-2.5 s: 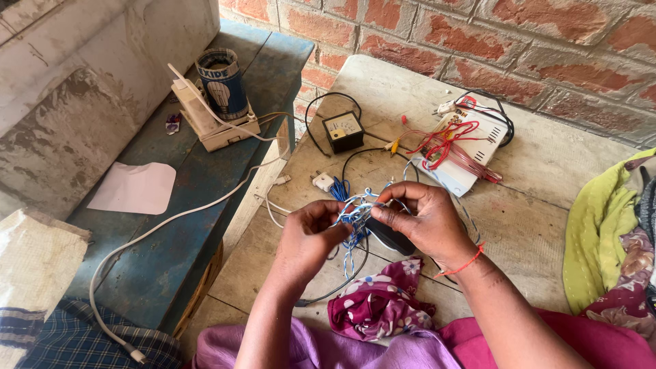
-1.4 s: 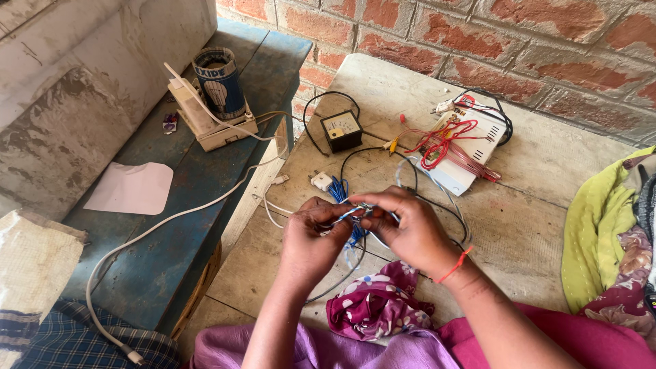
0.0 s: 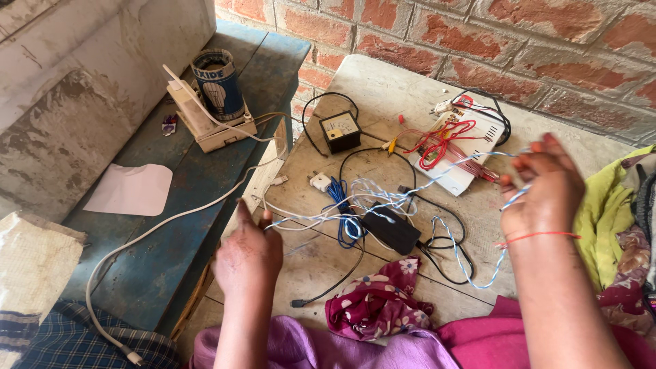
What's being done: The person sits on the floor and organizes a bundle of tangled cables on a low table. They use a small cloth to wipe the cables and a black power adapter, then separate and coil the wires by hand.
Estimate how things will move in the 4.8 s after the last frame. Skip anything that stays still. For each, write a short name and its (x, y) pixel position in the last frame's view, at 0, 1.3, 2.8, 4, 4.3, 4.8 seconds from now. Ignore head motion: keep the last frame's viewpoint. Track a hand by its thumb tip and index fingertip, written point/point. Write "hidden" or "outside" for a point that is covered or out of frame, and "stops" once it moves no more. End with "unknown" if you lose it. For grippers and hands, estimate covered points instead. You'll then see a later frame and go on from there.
blue and white twisted wire: (395, 200) (344, 213) (376, 208) (329, 228) (314, 234) (332, 229)
small magenta floral cloth: (377, 303) (377, 303) (377, 303) (392, 302) (431, 240) (401, 269)
left hand: (268, 217)/(237, 199) (259, 203)/(276, 194) (333, 205)/(332, 201) (280, 188)/(295, 191) (277, 188)/(293, 195) (304, 191)/(323, 199)
right hand: (533, 155)/(546, 134) (384, 228)/(376, 208) (421, 177)/(406, 182) (408, 292)/(399, 282) (488, 232)/(440, 205) (393, 251)/(358, 215)

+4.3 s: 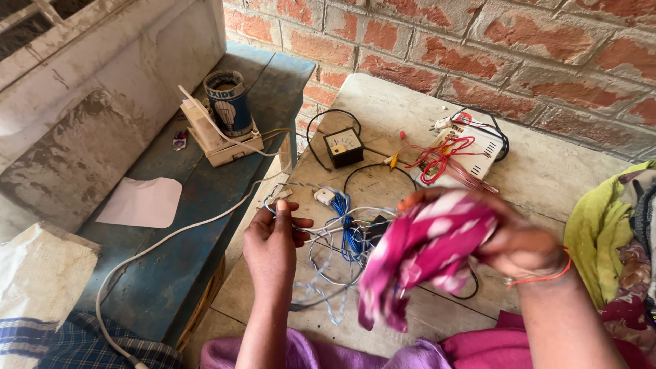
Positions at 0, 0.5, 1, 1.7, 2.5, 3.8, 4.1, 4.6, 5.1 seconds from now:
blue and white twisted wire: (318, 246) (334, 241) (379, 239) (346, 236) (324, 230) (333, 214) (323, 214) (327, 227) (348, 217)
small magenta floral cloth: (425, 251) (399, 280) (425, 278) (416, 249) (406, 302) (412, 246) (401, 250) (410, 249) (391, 263)
left hand: (282, 202)/(297, 209) (308, 205)/(326, 213) (392, 269)/(393, 240) (305, 216)/(320, 224) (272, 229)/(285, 224) (322, 219)/(327, 219) (312, 214)/(320, 214) (307, 225)/(310, 225) (323, 227)/(311, 250)
right hand: (480, 244)/(435, 219) (392, 263)/(360, 228) (437, 217)/(407, 229) (420, 206)/(400, 196) (380, 277)/(355, 269) (424, 192)/(398, 185) (403, 209)/(374, 208) (436, 190)/(409, 194) (386, 232)/(373, 238)

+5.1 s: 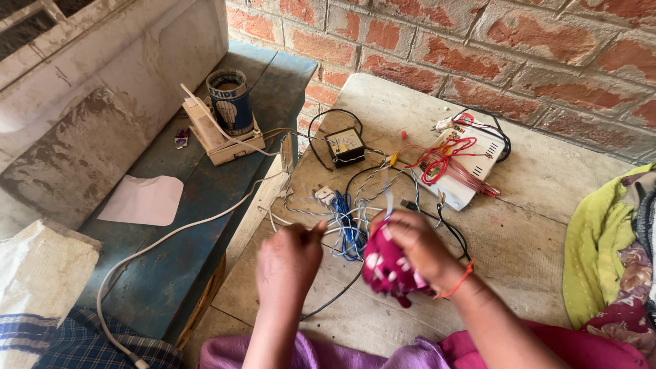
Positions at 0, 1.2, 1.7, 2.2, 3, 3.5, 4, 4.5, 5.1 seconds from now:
blue and white twisted wire: (348, 215) (327, 236) (330, 231) (330, 236) (339, 255) (336, 259) (338, 257) (329, 242) (356, 257)
small magenta floral cloth: (392, 262) (386, 229) (409, 225) (374, 237) (367, 252) (363, 253) (367, 252) (373, 252) (386, 245)
left hand: (324, 225)/(311, 249) (382, 260)/(379, 250) (364, 233)/(363, 225) (361, 243)/(352, 209) (336, 218)/(352, 227) (317, 215)/(332, 220) (308, 207)/(327, 202) (264, 198)/(289, 195) (351, 224)/(346, 235)
right hand: (387, 231)/(373, 236) (388, 213)/(380, 208) (428, 189)/(412, 188) (371, 225)/(363, 223) (360, 241)/(351, 240) (357, 251)/(348, 251) (361, 244)/(348, 236) (368, 239)/(356, 238) (381, 220)/(372, 218)

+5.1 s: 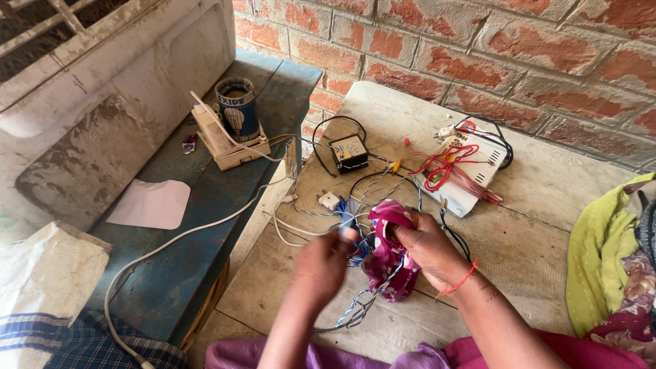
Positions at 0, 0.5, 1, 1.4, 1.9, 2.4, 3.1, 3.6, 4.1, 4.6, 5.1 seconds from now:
blue and white twisted wire: (361, 261) (345, 224) (358, 236) (371, 257) (385, 265) (396, 275) (405, 270) (391, 254) (388, 245) (345, 229) (359, 242)
small magenta floral cloth: (391, 249) (393, 249) (378, 259) (387, 254) (393, 259) (418, 253) (446, 288) (442, 291) (438, 276) (429, 248) (387, 264)
left hand: (356, 228)/(351, 239) (294, 206)/(303, 222) (347, 208)/(360, 203) (361, 239)/(363, 223) (386, 256)/(371, 242) (391, 264)/(374, 269) (404, 273)/(378, 282) (402, 252)/(401, 257) (411, 252)/(391, 271) (326, 216)/(326, 233) (358, 236)/(345, 239)
right hand: (386, 224)/(376, 223) (388, 225)/(378, 223) (374, 243)/(366, 243) (385, 226)/(374, 230) (387, 224)/(378, 235) (432, 216)/(416, 212) (470, 255)/(454, 230) (468, 254)/(432, 251) (430, 232)/(413, 227) (429, 222)/(416, 202) (386, 236)/(370, 223)

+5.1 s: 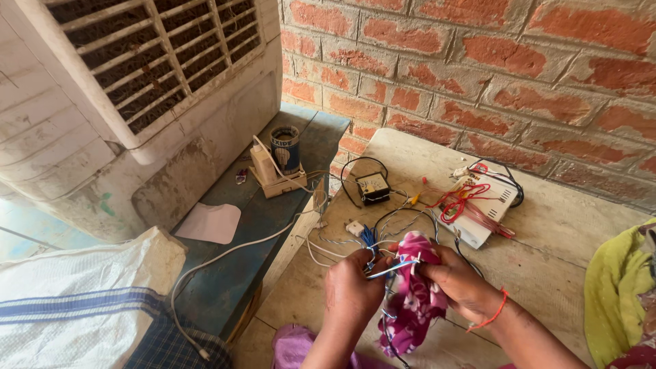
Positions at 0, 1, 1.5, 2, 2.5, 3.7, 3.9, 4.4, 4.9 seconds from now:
blue and white twisted wire: (387, 269) (382, 255) (355, 248) (337, 243) (333, 239) (377, 262) (376, 262) (350, 244) (371, 266)
small magenta floral cloth: (413, 290) (418, 279) (433, 277) (382, 308) (385, 311) (415, 303) (409, 298) (421, 292) (406, 300)
left hand: (387, 262)/(375, 266) (393, 289)/(391, 284) (352, 263)/(357, 269) (348, 269)/(354, 268) (340, 253)/(345, 256) (414, 297)/(401, 291) (396, 299)/(391, 294) (370, 272)/(367, 272) (384, 284)/(382, 275)
right hand: (412, 264)/(397, 253) (417, 268)/(409, 251) (452, 238)/(448, 226) (377, 315)/(365, 269) (365, 318)/(363, 264) (410, 281)/(407, 276) (400, 283)/(398, 272) (416, 282)/(411, 260) (397, 293)/(395, 275)

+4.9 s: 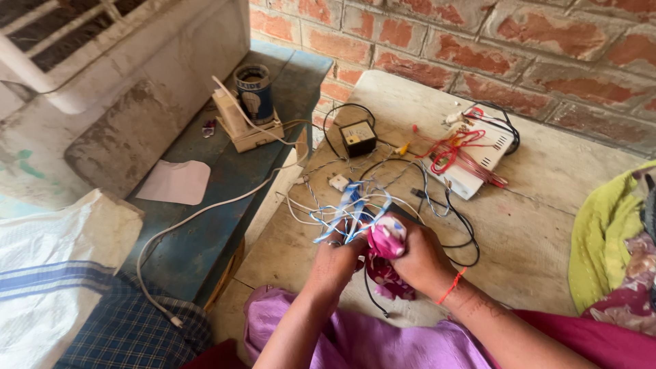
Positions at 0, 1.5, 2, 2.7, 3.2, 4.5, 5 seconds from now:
blue and white twisted wire: (351, 217) (334, 218) (337, 216) (336, 215) (339, 212) (315, 207) (224, 207)
small magenta floral cloth: (387, 251) (406, 251) (406, 251) (406, 251) (406, 251) (386, 285) (390, 292)
left hand: (364, 235)/(363, 226) (368, 230)/(370, 235) (370, 231)/(372, 235) (369, 228)/(371, 232) (375, 229)/(375, 234) (341, 220)/(346, 223) (234, 194)/(239, 193)
right hand: (378, 245)/(376, 226) (487, 255)/(481, 223) (630, 283)/(630, 269) outside (626, 264)/(626, 243) (362, 279)/(364, 278) (370, 294)/(378, 278)

